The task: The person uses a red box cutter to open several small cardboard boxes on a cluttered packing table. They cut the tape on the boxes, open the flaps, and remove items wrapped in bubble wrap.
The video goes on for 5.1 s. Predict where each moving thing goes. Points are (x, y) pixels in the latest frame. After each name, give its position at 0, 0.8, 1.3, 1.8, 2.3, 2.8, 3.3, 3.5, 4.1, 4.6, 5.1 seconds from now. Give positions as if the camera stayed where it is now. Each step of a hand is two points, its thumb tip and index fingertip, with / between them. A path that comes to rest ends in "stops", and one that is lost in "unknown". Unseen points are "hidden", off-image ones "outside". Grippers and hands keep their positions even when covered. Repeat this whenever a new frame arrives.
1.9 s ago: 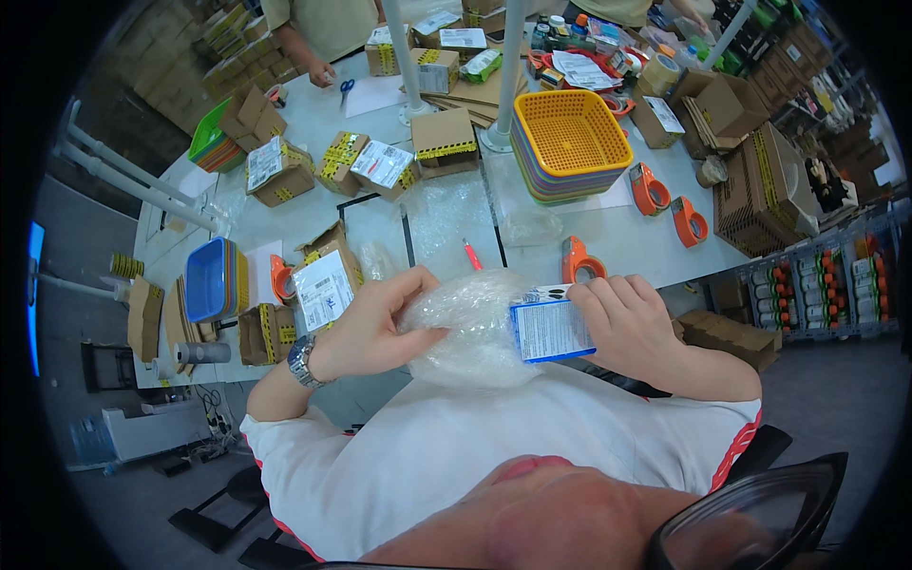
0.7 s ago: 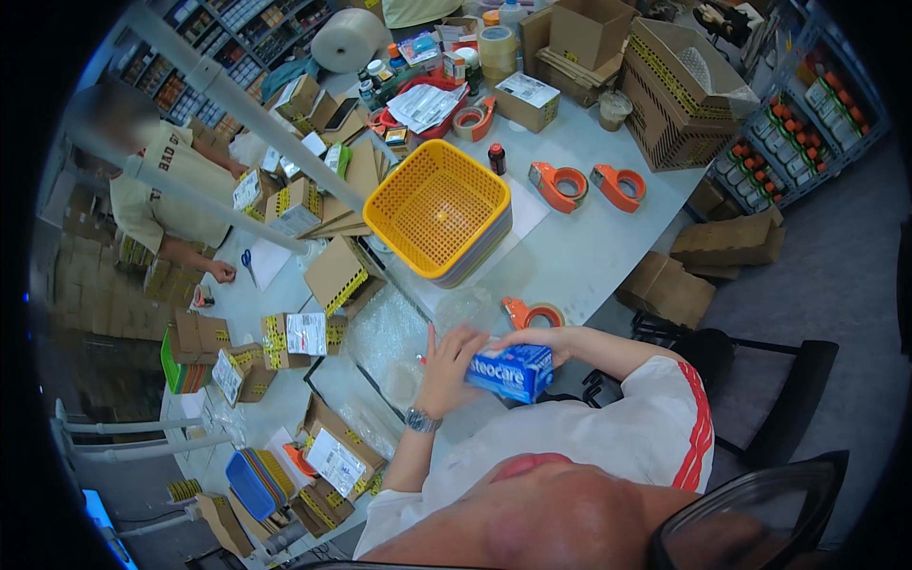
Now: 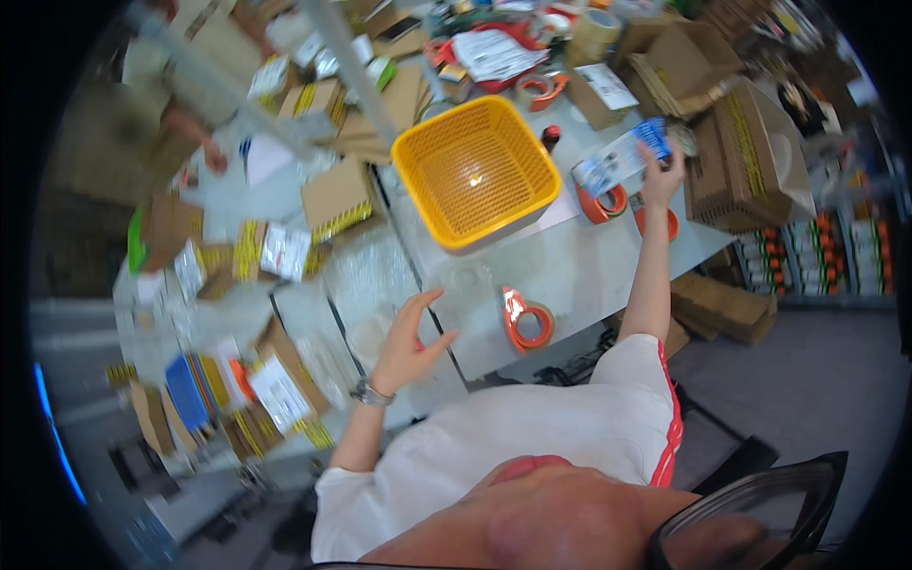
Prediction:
blue and white Osteocare carton: (624, 158) (586, 131) stops
round bubble wrap bundle: (372, 342) (372, 342) (340, 311) stops
long bubble wrap piece: (322, 368) (322, 368) (312, 340) (308, 328) stops
red box cutter: (403, 333) (403, 333) (403, 333) (416, 321) (414, 343) (370, 367) (360, 366) (360, 364) (367, 391) (429, 405) (419, 392)
cardboard box with white label and yellow tape: (282, 389) (282, 389) (282, 389) (292, 386) (322, 395) (330, 394) (329, 396) (331, 395) (335, 400) (363, 386) (343, 408)
left hand: (456, 338)/(438, 290) (360, 369)/(328, 369) (345, 351)/(328, 343) (317, 396)/(278, 398) (322, 413)/(295, 387) (331, 416)/(302, 408) (338, 420)/(311, 410) (341, 423)/(326, 418) (355, 437)/(321, 420) (399, 426)/(377, 395) (321, 405)/(320, 384)
right hand: (637, 145)/(655, 139) (590, 150)/(619, 145) (382, 327)/(372, 291) (425, 333)/(431, 308) (419, 335)/(423, 329) (378, 359)/(381, 347) (366, 354)/(370, 346) (366, 353)/(371, 345) (380, 387)/(376, 371) (440, 404)/(431, 389) (427, 395)/(426, 377)

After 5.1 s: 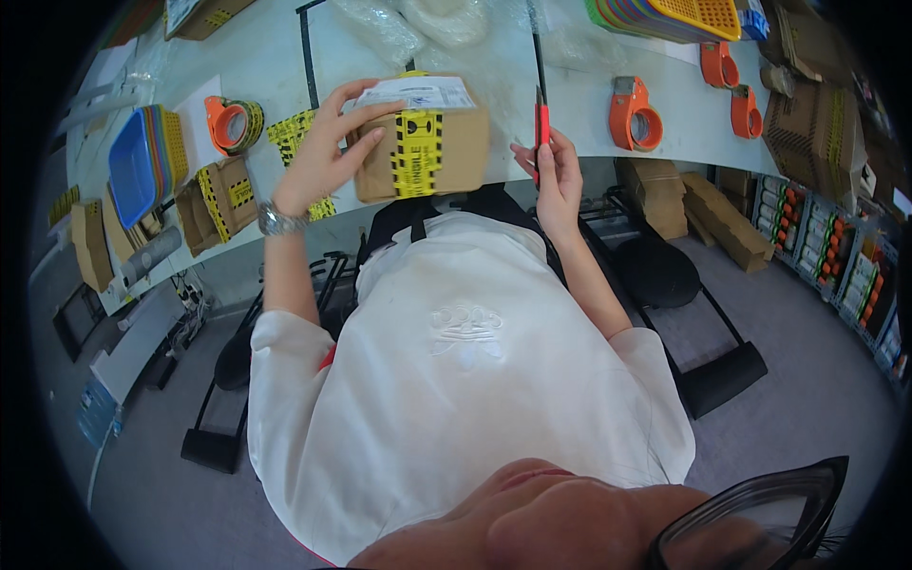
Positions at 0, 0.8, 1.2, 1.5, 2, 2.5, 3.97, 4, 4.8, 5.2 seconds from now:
red box cutter: (542, 135) (467, 149) (447, 156) (443, 158) (471, 187) (497, 207) (490, 211) (487, 206) (502, 225) (507, 205)
cardboard box with white label and yellow tape: (419, 131) (398, 128) (409, 131) (413, 132) (418, 137) (411, 134) (416, 144) (416, 140) (421, 146) (405, 142)
left hand: (371, 128)/(383, 95) (422, 200)/(381, 128) (436, 204)/(402, 138) (439, 209)/(410, 144) (446, 215)/(421, 158) (438, 213)/(403, 152) (448, 221)/(414, 170) (449, 220)/(415, 169) (458, 226)/(426, 179) (439, 220)/(390, 170)
right hand: (541, 146)/(537, 126) (479, 164)/(460, 134) (469, 187)/(445, 149) (473, 200)/(446, 155) (498, 220)/(464, 171) (518, 235)/(493, 195) (516, 247)/(491, 202) (515, 246)/(490, 201) (520, 261)/(496, 209) (530, 246)/(514, 203)

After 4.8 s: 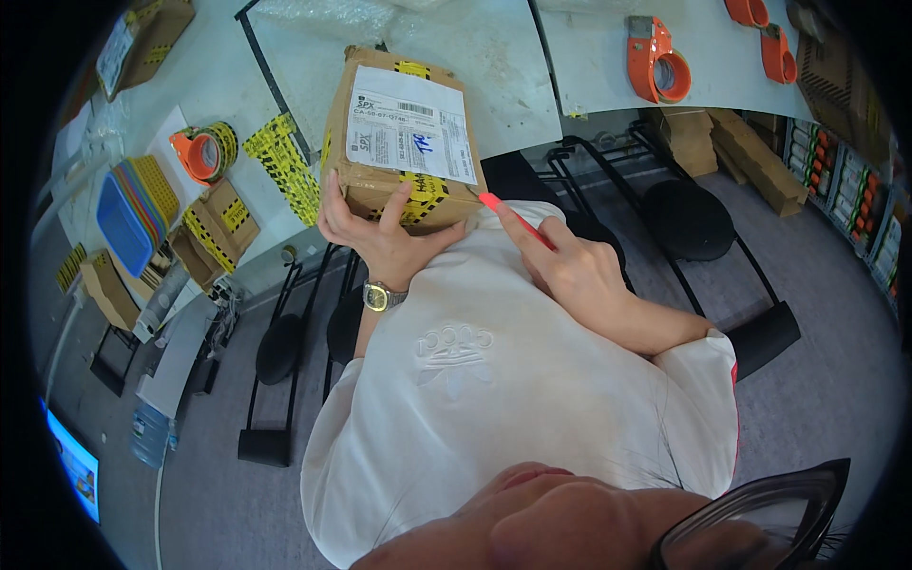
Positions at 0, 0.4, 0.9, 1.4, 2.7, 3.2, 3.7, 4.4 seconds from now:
red box cutter: (513, 218) (515, 197) (510, 80) (470, 41) (491, 44) (482, 61) (434, 60) (377, 64)
cardboard box with white label and yellow tape: (406, 138) (386, 138) (363, 115) (370, 101) (385, 115) (376, 106) (355, 131) (354, 138)
left hand: (465, 219)/(417, 181) (443, 214)/(373, 179) (389, 189)/(331, 144) (414, 126)/(403, 55) (389, 186)/(337, 175) (402, 139)/(328, 150) (344, 133)/(288, 143) (339, 145)/(278, 167)
right hand: (538, 254)/(503, 205) (547, 239)/(523, 195) (518, 75)/(502, 70) (427, 67)/(465, 36) (454, 60)/(476, 50) (445, 73)/(473, 61) (401, 93)/(424, 79) (375, 90)/(380, 79)

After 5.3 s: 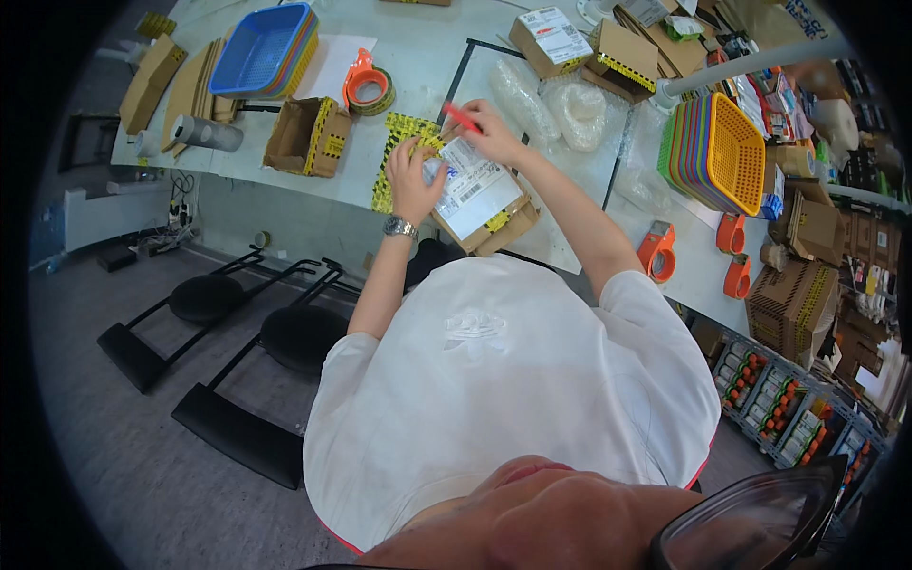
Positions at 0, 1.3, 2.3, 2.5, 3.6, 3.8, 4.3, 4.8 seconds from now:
red box cutter: (463, 120) (498, 156) (496, 168) (496, 170) (526, 157) (549, 160) (648, 198) (629, 190)
cardboard box with white label and yellow tape: (472, 190) (456, 199) (451, 204) (451, 204) (465, 200) (467, 186) (498, 145) (481, 157)
left hand: (444, 165)/(432, 151) (445, 165)/(428, 160) (443, 173)/(425, 164) (440, 172)/(427, 165) (456, 183)/(448, 179) (466, 180)/(457, 171) (514, 179)/(499, 172) (498, 168)/(492, 165)
right hand: (460, 131)/(452, 122) (481, 162)/(472, 159) (478, 175)/(472, 170) (478, 177)/(472, 171) (505, 164)/(494, 157) (518, 159)/(511, 151) (607, 176)/(598, 152) (588, 170)/(580, 155)

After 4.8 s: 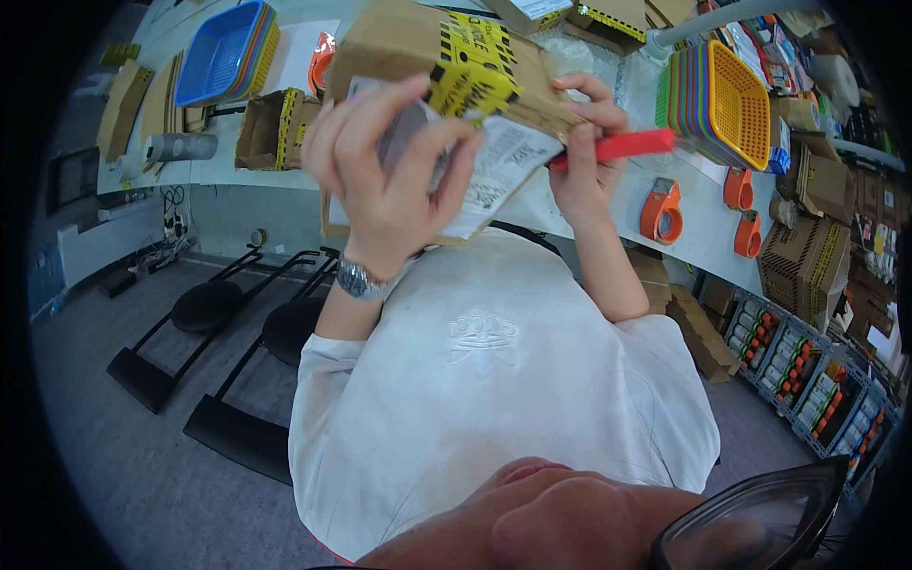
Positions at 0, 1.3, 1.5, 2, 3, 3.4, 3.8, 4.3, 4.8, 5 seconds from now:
red box cutter: (624, 147) (515, 150) (517, 143) (520, 152) (508, 204) (504, 208) (508, 211) (508, 209) (521, 195) (550, 165)
cardboard box with white label and yellow tape: (445, 125) (436, 152) (438, 148) (438, 151) (463, 142) (465, 142) (470, 147) (471, 149) (454, 134) (461, 113)
left hand: (466, 136)/(457, 133) (475, 148)/(469, 143) (474, 145)/(468, 140) (469, 141)/(465, 135) (455, 144)/(442, 111) (460, 149)/(442, 111) (451, 209)/(460, 146) (455, 206)/(460, 148) (459, 186)/(447, 131) (485, 170)/(455, 119)
right hand: (573, 127)/(562, 111) (528, 152)/(523, 148) (531, 147)/(526, 145) (530, 157)/(525, 156) (510, 206)/(507, 196) (508, 215)/(507, 203) (511, 215)/(506, 208) (516, 209)/(508, 205) (528, 202)/(524, 194) (547, 171)/(546, 154)

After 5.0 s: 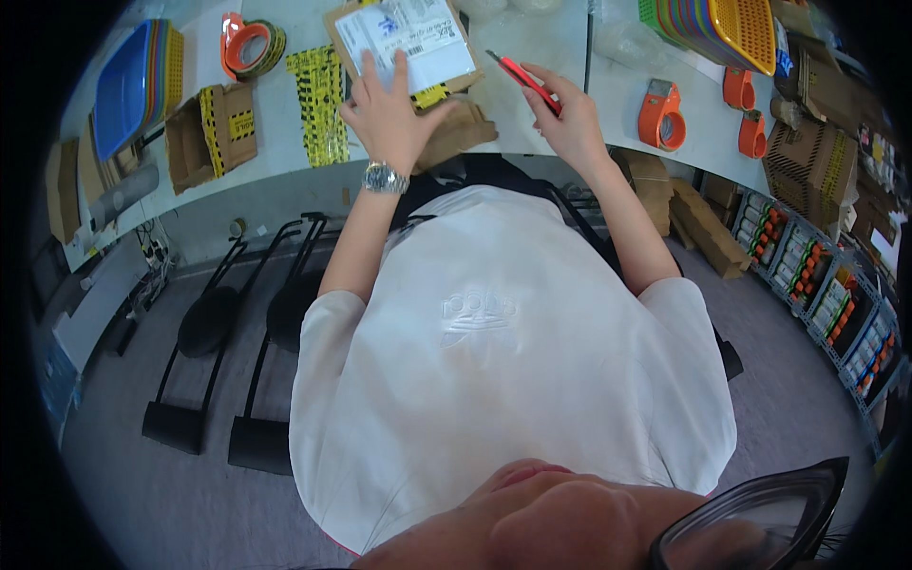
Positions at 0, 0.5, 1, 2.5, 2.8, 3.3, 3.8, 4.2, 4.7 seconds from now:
red box cutter: (529, 83) (507, 68) (501, 67) (499, 75) (496, 75) (534, 73) (515, 82) (482, 120) (470, 122)
left hand: (452, 101)/(402, 53) (476, 92)/(449, 38) (477, 93)/(449, 40) (463, 97)/(451, 41) (452, 98)/(455, 41) (455, 97)/(452, 39) (416, 106)/(409, 58) (427, 124)/(404, 64) (436, 126)/(411, 61)
right hand: (526, 91)/(521, 71) (517, 84)/(502, 60) (514, 86)/(496, 58) (516, 97)/(498, 73) (514, 91)/(496, 74) (534, 66)/(515, 65) (522, 92)/(513, 84) (492, 135)/(486, 110) (480, 138)/(470, 112)

